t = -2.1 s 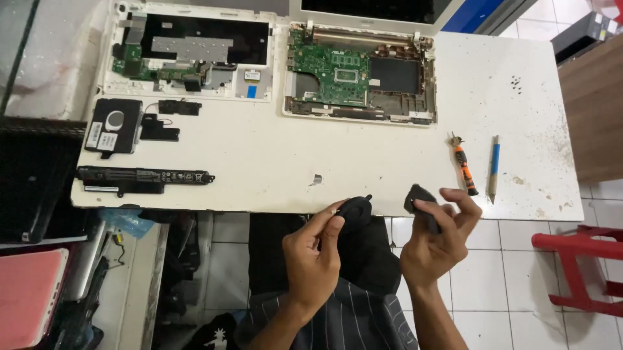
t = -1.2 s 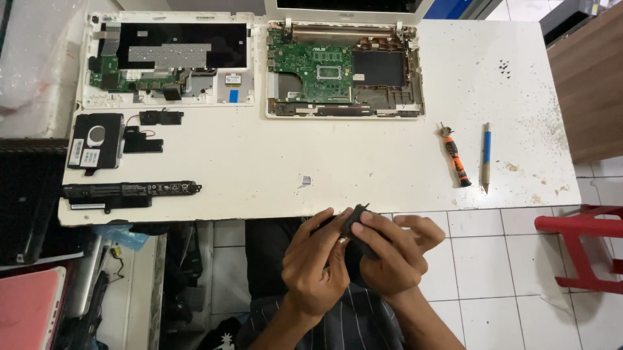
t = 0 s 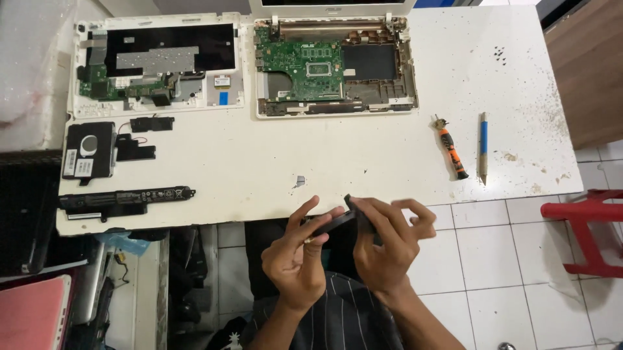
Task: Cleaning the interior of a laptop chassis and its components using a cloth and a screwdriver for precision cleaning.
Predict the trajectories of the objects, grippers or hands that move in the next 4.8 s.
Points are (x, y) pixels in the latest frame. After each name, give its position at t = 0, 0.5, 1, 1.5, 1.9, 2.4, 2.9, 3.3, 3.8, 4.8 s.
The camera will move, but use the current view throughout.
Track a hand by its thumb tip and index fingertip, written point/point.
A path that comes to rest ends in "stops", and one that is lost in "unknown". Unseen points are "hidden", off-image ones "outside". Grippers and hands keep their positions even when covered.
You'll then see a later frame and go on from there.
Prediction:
black laptop cooling fan: (333, 224) (331, 219) (332, 222) (349, 236) (334, 213) (334, 208) (329, 207) (330, 215) (328, 215) (325, 210)
dark gray cleaning cloth: (361, 219) (372, 231) (392, 226) (386, 237) (389, 224) (362, 229) (357, 228) (394, 192) (369, 200) (339, 216)
left hand: (321, 235)/(329, 218) (317, 221)/(325, 209) (320, 230)/(329, 215) (353, 245)/(349, 243) (320, 218)/(322, 201) (321, 214)/(320, 212) (315, 213)/(317, 209) (318, 214)/(327, 208) (342, 218)/(316, 189) (327, 223)/(336, 222)
right hand: (384, 221)/(354, 201) (370, 220)/(364, 215) (393, 224)/(386, 217) (389, 231)/(375, 229) (386, 220)/(379, 214) (354, 227)/(331, 226) (361, 232)/(326, 232) (397, 193)/(388, 185) (367, 203)/(361, 190) (345, 207)/(326, 205)

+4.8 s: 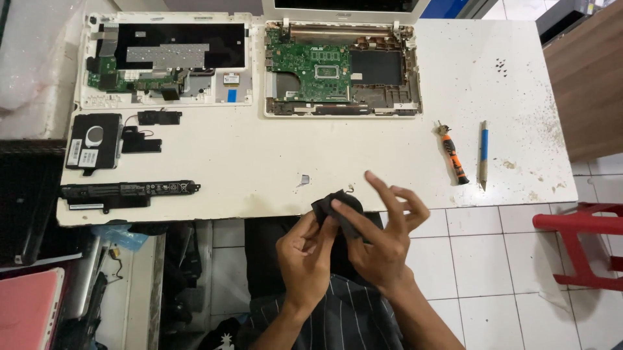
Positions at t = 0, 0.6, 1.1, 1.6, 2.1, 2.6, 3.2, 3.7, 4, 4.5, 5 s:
black laptop cooling fan: (333, 207) (326, 206) (306, 201) (349, 220) (341, 216) (346, 221) (334, 212) (344, 211) (339, 213) (336, 213) (330, 210)
dark gray cleaning cloth: (347, 214) (357, 210) (374, 216) (378, 225) (377, 220) (377, 215) (363, 215) (352, 227) (370, 207) (376, 213) (361, 240)
left hand: (335, 220)/(343, 220) (325, 217)/(325, 240) (300, 214)/(303, 201) (352, 242)/(357, 239) (336, 217)/(340, 207) (340, 226)/(341, 199) (328, 223)/(327, 196) (330, 228)/(337, 196) (330, 222)/(329, 195) (326, 219)/(326, 195) (319, 215)/(319, 189)
right hand: (352, 205)/(335, 202) (382, 218)/(344, 205) (375, 214)/(365, 208) (373, 222)/(353, 220) (371, 217)/(359, 208) (395, 210)/(369, 209) (384, 213)/(352, 205) (380, 221)/(337, 217) (394, 211)/(358, 196) (380, 200)/(366, 197) (365, 231)/(347, 236)

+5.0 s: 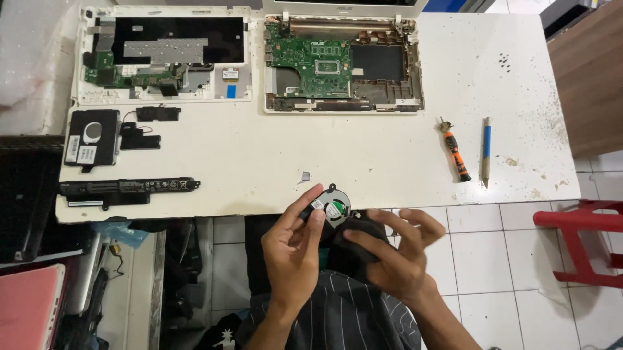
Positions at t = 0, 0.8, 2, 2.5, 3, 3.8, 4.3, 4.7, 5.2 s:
black laptop cooling fan: (332, 208) (335, 207) (342, 224) (342, 247) (349, 238) (354, 247) (359, 248) (366, 251) (361, 251)
dark gray cleaning cloth: (363, 238) (358, 227) (393, 218) (388, 236) (383, 236) (396, 219) (402, 248) (398, 258) (386, 256)
left hand: (321, 213)/(321, 187) (323, 218)/(323, 189) (336, 238)/(329, 210) (350, 242)/(352, 230) (347, 236)/(352, 233) (354, 247)/(354, 247) (352, 251)/(351, 257) (361, 251)/(363, 258) (348, 252)/(353, 256)
right hand: (367, 230)/(349, 235) (369, 224)/(341, 222) (416, 226)/(389, 219) (381, 230)/(375, 227) (364, 235)/(362, 242) (410, 223)/(378, 216) (394, 242)/(382, 239) (399, 244)/(380, 252) (395, 262)/(370, 254)

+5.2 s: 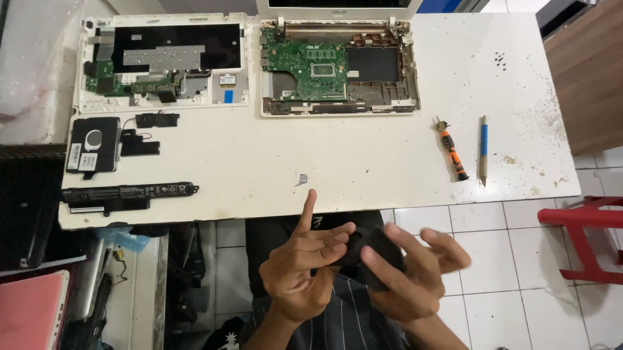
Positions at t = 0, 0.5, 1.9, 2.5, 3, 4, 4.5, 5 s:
black laptop cooling fan: (352, 250) (351, 247) (348, 250) (338, 258) (337, 257) (340, 252) (345, 249) (350, 249)
dark gray cleaning cloth: (379, 256) (377, 256) (408, 263) (379, 265) (419, 256) (382, 262) (380, 257) (380, 249)
left hand: (340, 251)/(345, 256) (338, 247)/(343, 252) (333, 251)/(339, 252) (339, 251)/(346, 251) (335, 255)/(337, 248) (340, 260)/(351, 237) (344, 258)/(356, 235) (349, 259)/(364, 242)
right hand: (388, 261)/(363, 254) (384, 249)/(360, 253) (409, 257)/(395, 255) (374, 283)/(355, 267) (421, 261)/(407, 251) (374, 262)/(360, 264) (373, 249)/(366, 257) (361, 242)/(371, 246)

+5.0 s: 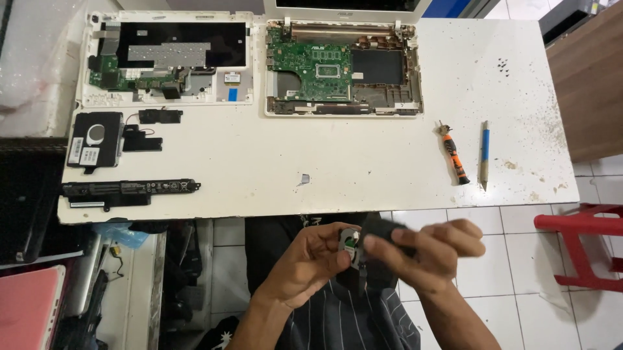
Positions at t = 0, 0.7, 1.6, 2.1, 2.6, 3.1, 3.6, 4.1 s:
black laptop cooling fan: (351, 247) (337, 244) (345, 269) (346, 267) (348, 242) (345, 250) (351, 249) (355, 250)
dark gray cleaning cloth: (382, 248) (390, 258) (384, 260) (382, 258) (384, 253) (393, 243) (402, 235) (398, 244)
left hand: (350, 257)/(366, 240) (340, 250)/(341, 229) (330, 257)/(345, 266) (331, 254)/(343, 262) (341, 243)/(340, 245) (355, 258)/(350, 247) (348, 248)/(354, 238) (360, 244)/(356, 241)
right hand: (362, 241)/(373, 245) (397, 259)/(378, 262) (383, 263)/(372, 269) (386, 240)/(368, 258) (395, 257)/(382, 255) (404, 231)/(377, 237) (415, 232)/(380, 228) (418, 242)/(382, 239)

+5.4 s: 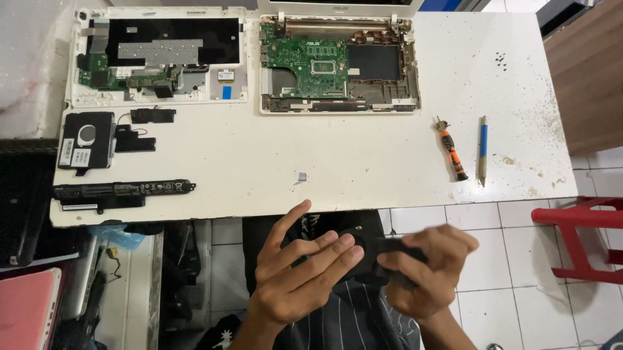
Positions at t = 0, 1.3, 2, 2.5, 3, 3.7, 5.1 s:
black laptop cooling fan: (360, 253) (331, 263) (332, 246) (331, 238) (334, 234) (334, 220) (346, 250)
dark gray cleaning cloth: (395, 260) (378, 254) (380, 261) (376, 256) (380, 253) (381, 223) (384, 244)
left hand: (360, 251)/(359, 252) (351, 258)/(347, 242) (344, 249)/(335, 228) (338, 238)/(335, 246) (342, 235)/(336, 248) (338, 222)/(313, 230) (339, 252)/(327, 246)
right hand: (412, 258)/(384, 257) (397, 244)/(360, 247) (385, 252)/(361, 260) (360, 256)/(359, 259) (376, 239)/(364, 256) (385, 213)/(362, 216) (383, 244)/(378, 234)

